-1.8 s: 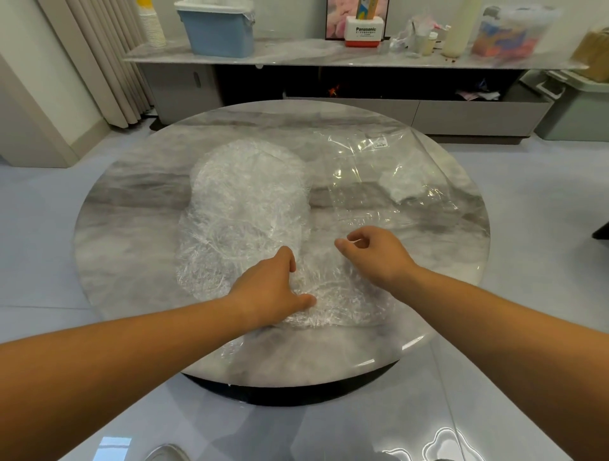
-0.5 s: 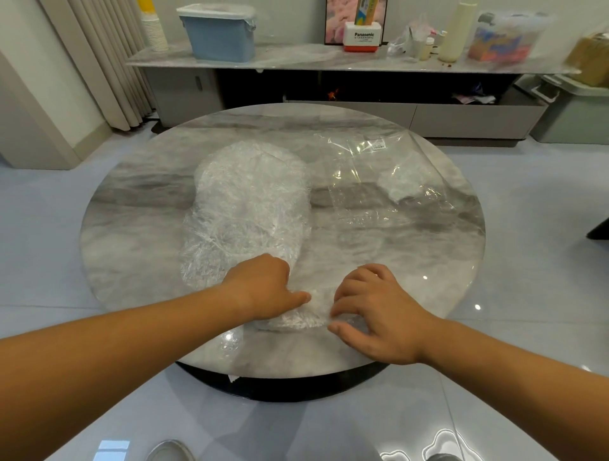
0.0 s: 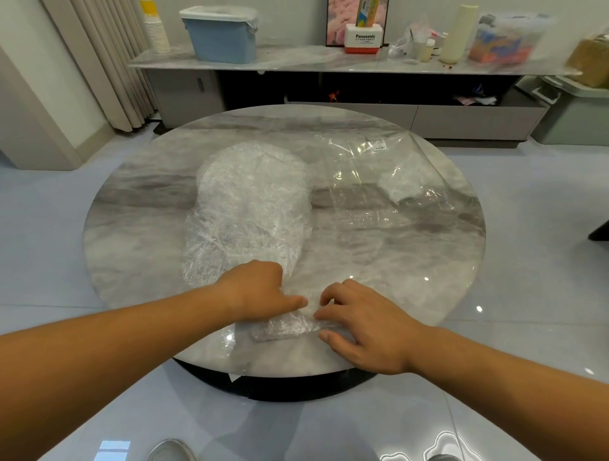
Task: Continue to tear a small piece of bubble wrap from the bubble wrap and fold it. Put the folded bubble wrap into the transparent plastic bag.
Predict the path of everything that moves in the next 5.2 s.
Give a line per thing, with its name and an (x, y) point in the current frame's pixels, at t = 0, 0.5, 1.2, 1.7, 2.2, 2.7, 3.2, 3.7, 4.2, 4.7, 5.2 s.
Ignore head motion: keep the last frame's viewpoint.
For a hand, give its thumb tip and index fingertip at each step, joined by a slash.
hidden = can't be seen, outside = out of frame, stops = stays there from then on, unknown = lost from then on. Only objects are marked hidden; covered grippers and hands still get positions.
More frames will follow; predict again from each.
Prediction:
small piece of clear bubble wrap: (303, 316) (318, 301) (338, 293) (337, 296) (333, 265) (341, 281) (331, 279) (328, 252) (362, 199) (396, 186) (402, 216)
left hand: (306, 299)/(274, 293) (310, 268)/(307, 285) (315, 272)/(321, 281) (349, 284)/(324, 275) (329, 271)/(327, 267) (336, 286)/(347, 268) (329, 243)/(350, 273) (327, 262)/(330, 240) (354, 176)/(349, 181) (376, 207)/(370, 221) (384, 234)/(367, 212)
right hand: (319, 330)/(312, 316) (326, 324)/(320, 321) (347, 322)/(339, 326) (353, 319)/(338, 308) (360, 276)/(341, 270) (371, 230)/(356, 247) (349, 277)/(337, 261) (360, 228)/(348, 236) (409, 175)/(379, 203) (435, 167)/(405, 192) (445, 180)/(410, 215)

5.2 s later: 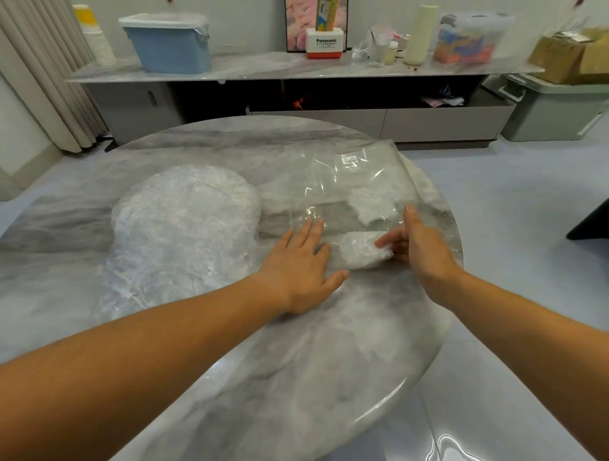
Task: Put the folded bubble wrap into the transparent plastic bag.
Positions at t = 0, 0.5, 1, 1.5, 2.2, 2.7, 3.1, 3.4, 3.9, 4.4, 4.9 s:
small piece of clear bubble wrap: (363, 249) (363, 246) (383, 208) (378, 210) (378, 210) hidden hidden hidden hidden hidden hidden
small piece of clear bubble wrap: hidden hidden hidden hidden hidden (169, 338) (178, 356) (203, 374) (265, 365) (253, 369) (248, 357)
left hand: (345, 270)/(327, 240) (353, 259)/(328, 216) (360, 270)/(337, 225) (356, 271)/(338, 243) (240, 297)/(239, 273) (147, 367)/(144, 322) (171, 404)/(172, 343) (209, 434)/(214, 365) (236, 441)/(241, 392) (235, 393)/(237, 392) (231, 358)/(226, 356)
right hand: (410, 203)/(374, 244) (407, 207)/(371, 245) (422, 183)/(381, 214) (422, 178)/(391, 202) (303, 266)/(302, 284) (197, 331)/(207, 340) (206, 335)/(215, 339) (229, 335)/(237, 340) (311, 346)/(318, 371) (267, 411)/(276, 431) (263, 363)/(262, 371)

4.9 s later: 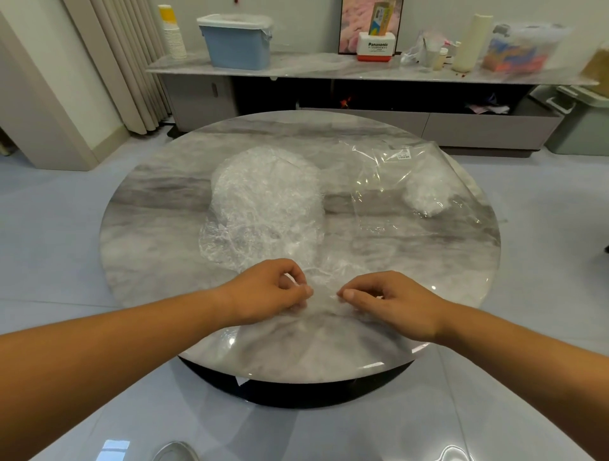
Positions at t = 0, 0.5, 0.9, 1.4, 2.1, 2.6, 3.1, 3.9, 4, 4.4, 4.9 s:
small piece of clear bubble wrap: (325, 291) (324, 293) (331, 293) (330, 300) (330, 319) (334, 322) (320, 319) (352, 305) (360, 301) (362, 298) (361, 306)
left hand: (312, 290)/(306, 290) (311, 292)/(298, 288) (311, 292)/(294, 228) (311, 293)/(311, 241) (305, 312)/(284, 300) (312, 319)/(292, 304) (314, 315)/(298, 309) (319, 281)/(337, 294) (319, 284)/(339, 294) (328, 284)/(321, 282) (360, 309)/(342, 301)
right hand: (342, 291)/(336, 301) (339, 303)/(334, 301) (336, 254)/(330, 274) (331, 279)/(330, 295) (359, 325)/(369, 341) (358, 317)/(349, 318) (335, 338)/(327, 328) (366, 330)/(350, 323) (361, 335)/(337, 315) (362, 331)/(349, 314) (373, 313)/(358, 296)

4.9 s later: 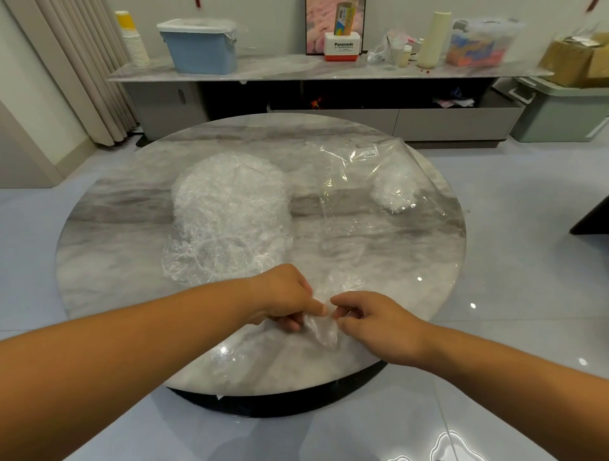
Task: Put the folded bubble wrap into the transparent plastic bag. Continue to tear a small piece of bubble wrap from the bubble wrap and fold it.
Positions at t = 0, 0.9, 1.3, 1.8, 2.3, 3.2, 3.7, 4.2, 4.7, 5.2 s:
small piece of clear bubble wrap: (329, 309) (306, 295) (302, 297) (294, 302) (304, 275) (392, 220) (391, 215) (396, 190) stops
left hand: (327, 312)/(310, 305) (303, 306)/(311, 294) (290, 285)/(311, 295) (292, 298)/(306, 298) (304, 276)/(305, 251) (380, 227)/(375, 235) (380, 238)/(364, 203) (381, 241)/(365, 211) (382, 239)/(368, 226) (272, 250)/(267, 231)
right hand: (340, 315)/(327, 299) (340, 237)/(320, 255) (327, 256)/(312, 274) (315, 300)/(295, 274) (337, 242)/(313, 272) (431, 183)/(401, 218) (424, 188)/(398, 220) (431, 165)/(386, 193) (428, 175)/(417, 197) (347, 211)/(341, 228)

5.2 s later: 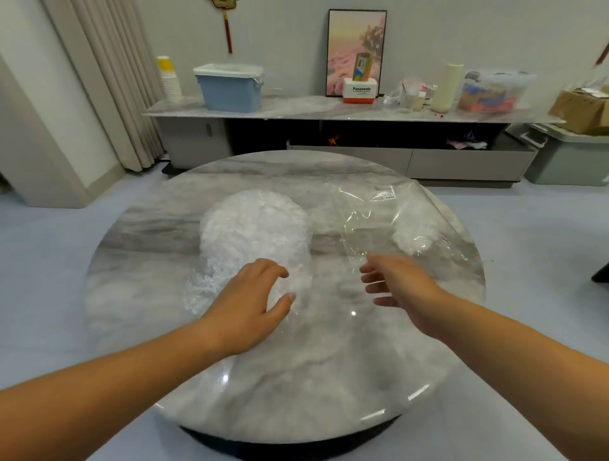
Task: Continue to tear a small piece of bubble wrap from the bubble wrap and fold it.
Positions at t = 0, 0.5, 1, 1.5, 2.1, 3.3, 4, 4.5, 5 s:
small piece of clear bubble wrap: hidden (256, 315) (289, 345) (299, 356) (297, 351) (301, 342) (297, 363) (282, 354) (274, 354)
left hand: (294, 292)/(289, 272) (261, 359)/(259, 332) (279, 401)/(282, 359) (279, 380)/(276, 380) (278, 384)/(275, 356) (287, 347)/(262, 284) (294, 387)/(295, 308) (274, 338)/(250, 332) (259, 344)/(242, 337)
right hand: (367, 256)/(361, 272) (289, 296)/(283, 315) (335, 324)/(336, 357) (313, 371)/(333, 405) (321, 347)/(305, 366) (304, 282)/(302, 289) (295, 348)/(291, 372) (298, 382)/(291, 383) (297, 382)/(290, 375)

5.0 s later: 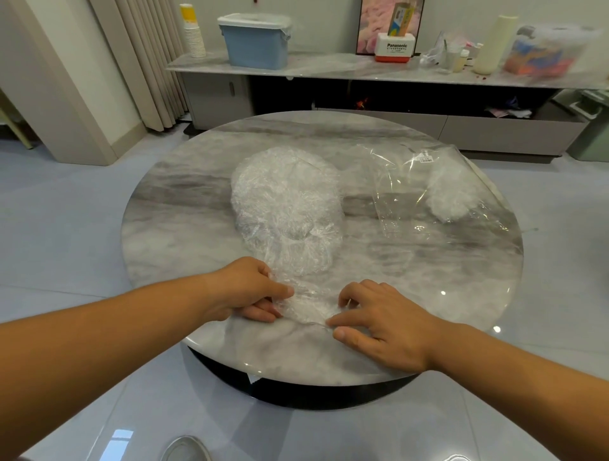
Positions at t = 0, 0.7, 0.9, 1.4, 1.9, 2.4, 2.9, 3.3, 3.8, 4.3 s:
small piece of clear bubble wrap: (309, 304) (309, 297) (323, 298) (349, 292) (338, 301) (340, 291) (336, 270) (342, 295) (340, 288) (333, 287)
left hand: (293, 295)/(277, 288) (306, 283)/(293, 276) (317, 282)/(309, 281) (313, 284)/(329, 292) (331, 283)/(312, 283) (337, 291)/(335, 290) (336, 281)/(345, 261) (336, 306)/(357, 286) (336, 249)/(357, 279) (333, 288)/(340, 266)
right hand: (336, 329)/(323, 325) (318, 330)/(315, 329) (322, 331)/(322, 336) (344, 332)/(326, 318) (339, 336)/(336, 335) (357, 326)/(339, 312) (384, 243)/(365, 258) (390, 236)/(360, 258) (379, 271)/(349, 284) (377, 246)/(356, 265)

